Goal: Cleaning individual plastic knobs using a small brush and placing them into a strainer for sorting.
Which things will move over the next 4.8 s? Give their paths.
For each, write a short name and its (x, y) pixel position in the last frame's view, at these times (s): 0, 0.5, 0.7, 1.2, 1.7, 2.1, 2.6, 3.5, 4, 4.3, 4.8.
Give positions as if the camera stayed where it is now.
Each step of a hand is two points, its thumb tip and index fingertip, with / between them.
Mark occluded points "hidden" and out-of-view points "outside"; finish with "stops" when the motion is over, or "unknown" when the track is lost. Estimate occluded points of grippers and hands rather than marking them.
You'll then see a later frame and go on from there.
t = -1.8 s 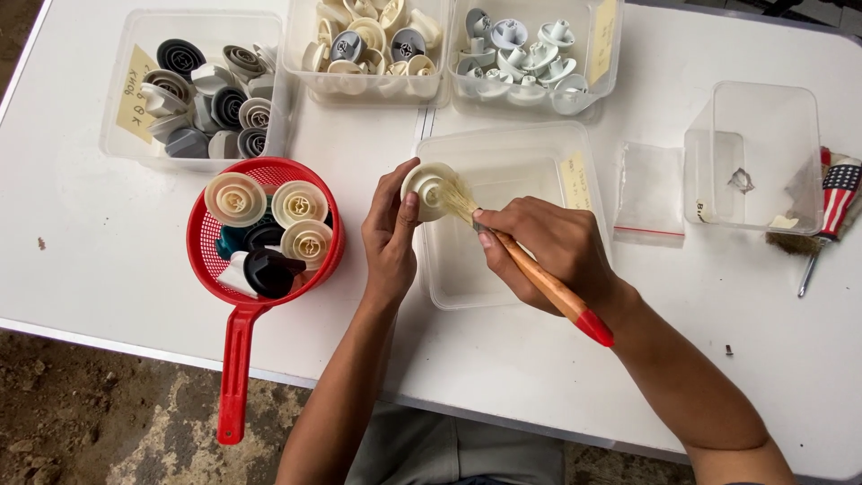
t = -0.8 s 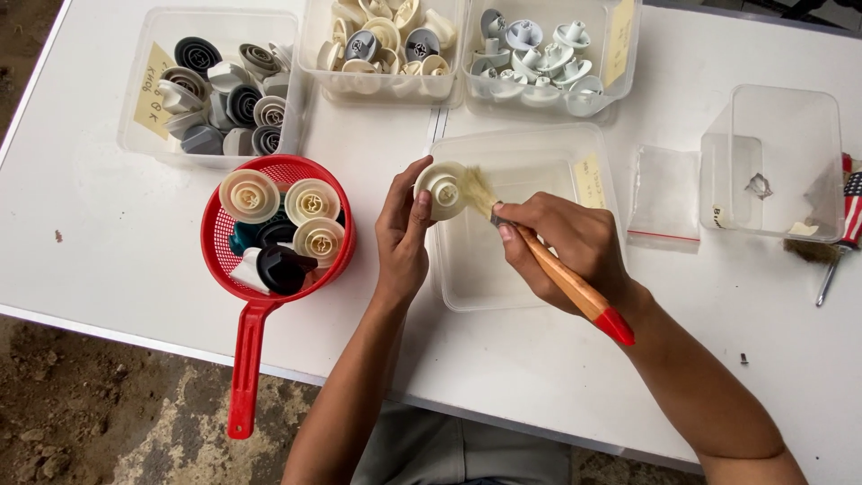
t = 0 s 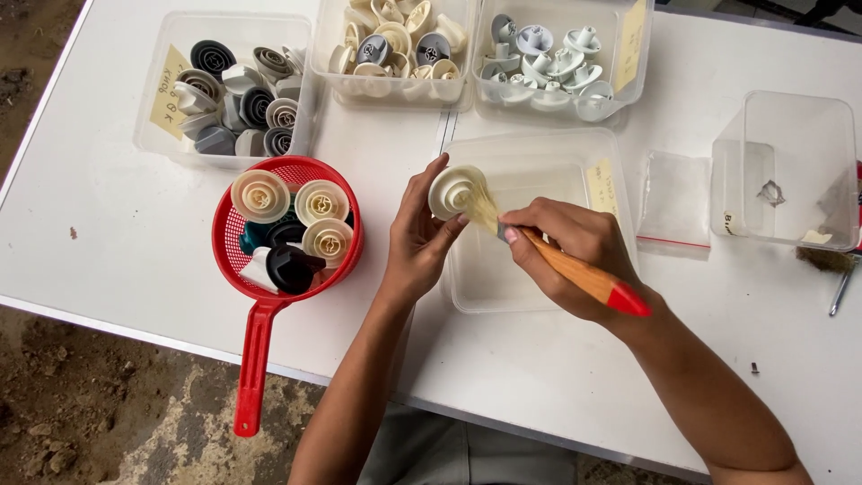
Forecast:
wooden paintbrush with red tip: (555, 257) (563, 262) (584, 256) (566, 259) (558, 254) (526, 263) (523, 238) (508, 220) (516, 230) (510, 243) (500, 244)
cream plastic knob: (457, 193) (468, 197) (467, 200) (468, 201) (462, 200) (440, 200) (424, 198) (405, 181) (413, 188) stops
left hand: (462, 213)/(439, 156) (484, 234)/(452, 165) (490, 235)/(457, 163) (487, 231)/(459, 164) (475, 225)/(463, 162) (441, 231)/(439, 164) (438, 225)/(421, 162) (443, 197)/(390, 148) (445, 203)/(399, 156) stops
right hand: (511, 228)/(506, 227) (519, 230)/(512, 233) (541, 220)/(531, 219) (525, 227)/(516, 219) (517, 229)/(504, 214) (480, 242)/(475, 239) (481, 223)/(467, 202) (473, 196)/(455, 174) (482, 200)/(464, 184) (474, 222)/(460, 210) (462, 223)/(449, 220)

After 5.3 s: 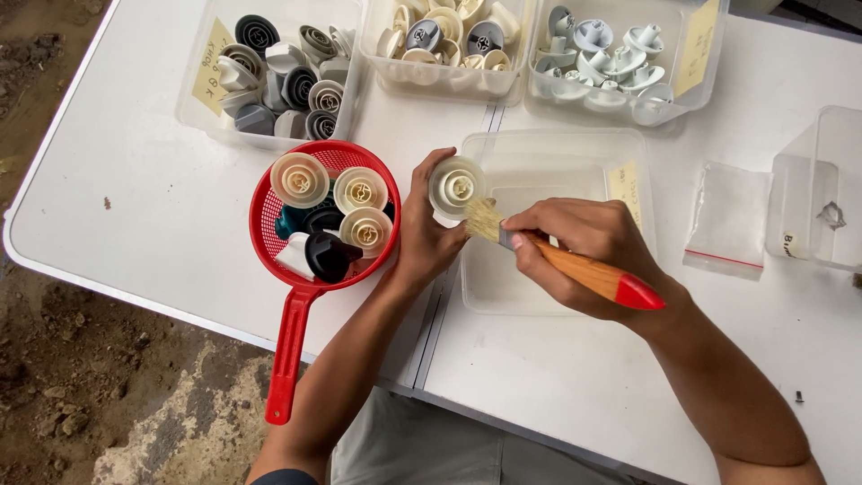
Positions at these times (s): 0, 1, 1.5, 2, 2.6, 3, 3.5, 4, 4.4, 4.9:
wooden paintbrush with red tip: (563, 259) (565, 255) (596, 238) (599, 246) (582, 252) (564, 275) (571, 263) (530, 286) (575, 298) (588, 256)
cream plastic knob: (457, 187) (458, 192) (469, 202) (468, 203) (470, 199) (466, 204) (468, 204) (462, 198) (469, 200) (471, 202)
left hand: (490, 207)/(446, 149) (486, 216)/(451, 152) (498, 227)/(469, 161) (497, 224)/(469, 159) (485, 218)/(465, 160) (489, 222)/(467, 170) (499, 229)/(473, 169) (496, 229)/(463, 157) (492, 230)/(467, 163) (495, 228)/(473, 165)
right hand: (519, 233)/(513, 236) (523, 230)/(517, 239) (552, 199)/(541, 191) (550, 206)/(537, 207) (534, 227)/(518, 218) (518, 245)/(516, 253) (532, 226)/(527, 233) (498, 253)/(489, 260) (523, 273)/(513, 265) (547, 225)/(539, 220)

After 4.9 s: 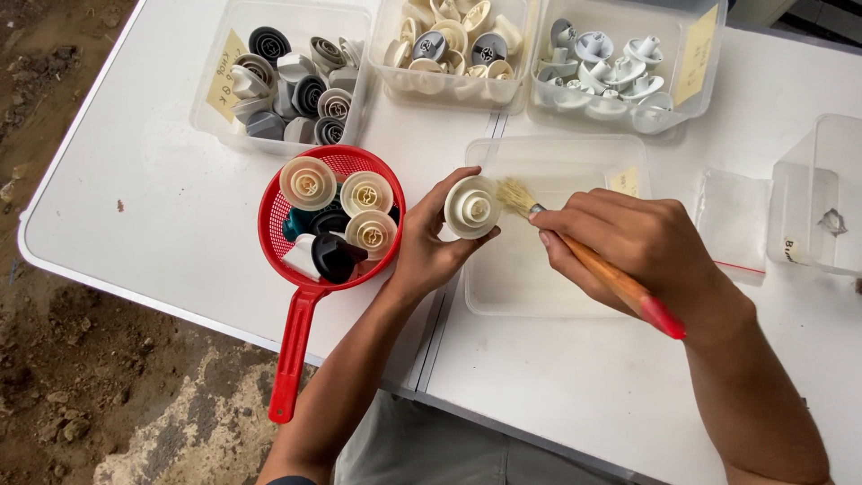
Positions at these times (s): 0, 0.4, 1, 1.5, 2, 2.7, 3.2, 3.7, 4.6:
wooden paintbrush with red tip: (587, 257) (581, 274) (566, 265) (584, 268) (579, 275) (584, 264) (574, 268) (560, 264) (575, 283)
left hand: (497, 232)/(475, 170) (493, 231)/(474, 173) (495, 226)/(470, 167) (491, 227)/(472, 172) (485, 229)/(472, 182) (476, 224)/(464, 181) (480, 224)/(464, 175) stops
right hand: (547, 227)/(539, 223) (542, 251)/(535, 254) (532, 235)/(535, 245) (539, 247)/(538, 260) (530, 252)/(533, 268) (541, 231)/(530, 240) (536, 235)/(523, 245) (524, 231)/(516, 240) (528, 257)/(527, 273)

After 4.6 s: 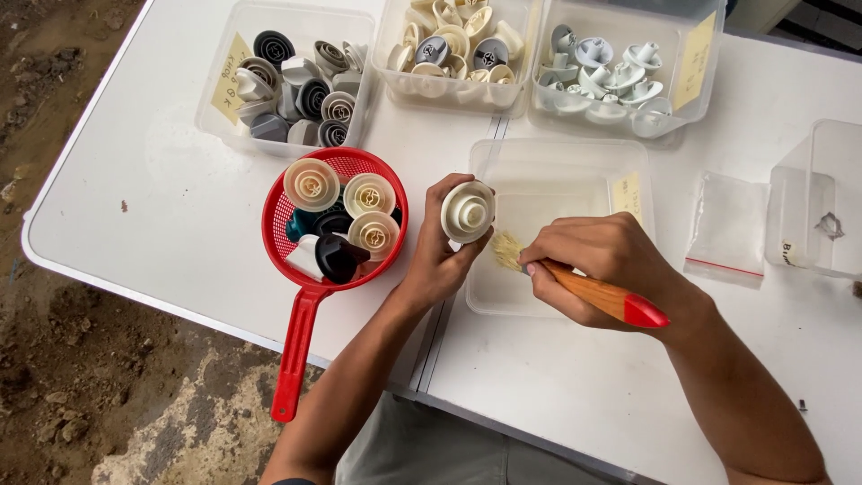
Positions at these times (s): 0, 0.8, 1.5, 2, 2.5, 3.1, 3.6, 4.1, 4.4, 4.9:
wooden paintbrush with red tip: (578, 284) (543, 299) (574, 275) (579, 280) (585, 278) (577, 286) (573, 288) (610, 279) (601, 264) (627, 255)
cream plastic knob: (467, 213) (470, 213) (470, 215) (470, 216) (468, 214) (475, 216) (470, 211) (473, 208) (485, 210) (493, 210)
left hand: (485, 230)/(468, 176) (485, 232)/(473, 179) (488, 229)/(468, 180) (485, 231)/(466, 178) (484, 231)/(465, 177) (475, 240)/(475, 163) (477, 245)/(475, 175) (498, 234)/(469, 189) (516, 240)/(494, 194) (514, 235)/(497, 201)
right hand: (532, 258)/(531, 274) (506, 270)/(504, 283) (530, 244)/(535, 255) (531, 250)/(530, 263) (535, 249)/(533, 262) (526, 261)/(518, 276) (527, 263)/(522, 276) (555, 250)/(557, 270) (548, 244)/(537, 232) (574, 228)/(554, 220)

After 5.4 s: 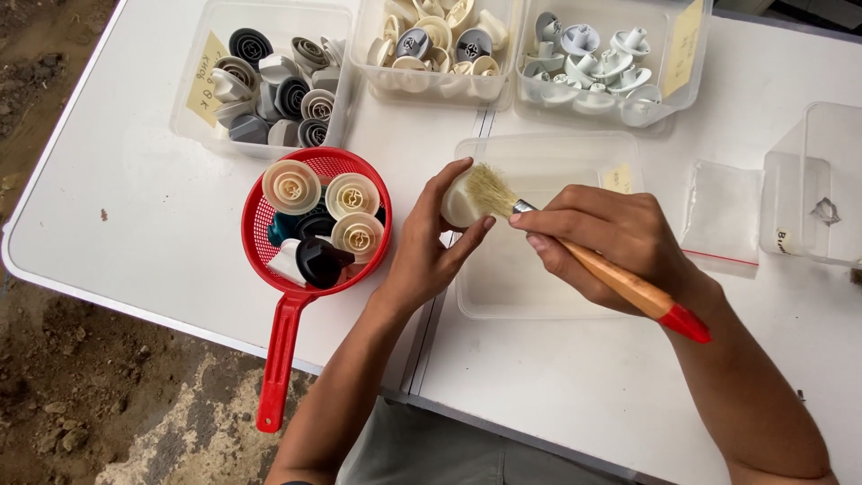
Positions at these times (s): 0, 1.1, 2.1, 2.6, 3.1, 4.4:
wooden paintbrush with red tip: (586, 256) (544, 286) (583, 265) (592, 267) (620, 236) (597, 243)
cream plastic knob: (466, 199) (471, 199) (467, 195) (472, 195) (470, 197) (492, 211)
left hand: (488, 222)/(465, 164) (486, 220)/(468, 160) (480, 219)/(452, 156) (480, 218)/(453, 157) (478, 212)/(471, 173) (497, 237)/(465, 172)
right hand: (537, 232)/(520, 222) (505, 256)/(505, 269) (534, 242)/(532, 257) (539, 240)/(536, 255) (567, 202)/(548, 197) (549, 208)/(534, 211)

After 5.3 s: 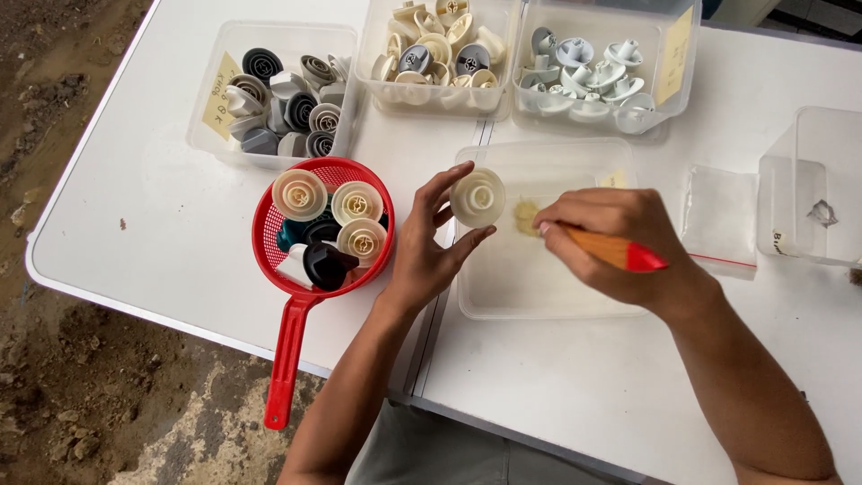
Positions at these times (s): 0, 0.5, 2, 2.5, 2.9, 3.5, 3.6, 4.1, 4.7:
wooden paintbrush with red tip: (591, 241) (633, 227) (605, 243) (614, 228) (631, 206) (587, 260) (604, 265) (579, 282) (564, 263)
cream plastic knob: (477, 197) (503, 205) (489, 204) stops
black plastic knob: (327, 264) (327, 264) (306, 232) (454, 162) (500, 146) (489, 179) (488, 178) (499, 184) (494, 188)
left hand: (492, 227)/(460, 169) (475, 210)/(491, 190) (315, 253)/(307, 216) (468, 179)/(459, 137) (502, 176)/(487, 123) (474, 168)/(492, 143) (472, 169)/(492, 144) (477, 181)/(491, 157) (477, 186)/(481, 153)
right hand: (542, 223)/(542, 235) (581, 198)/(566, 208) (554, 217)/(544, 227) (568, 194)/(554, 187) (588, 174)/(583, 157) (553, 234)/(547, 223) (568, 236)/(569, 215) (550, 246)/(547, 235) (533, 233)/(532, 228)

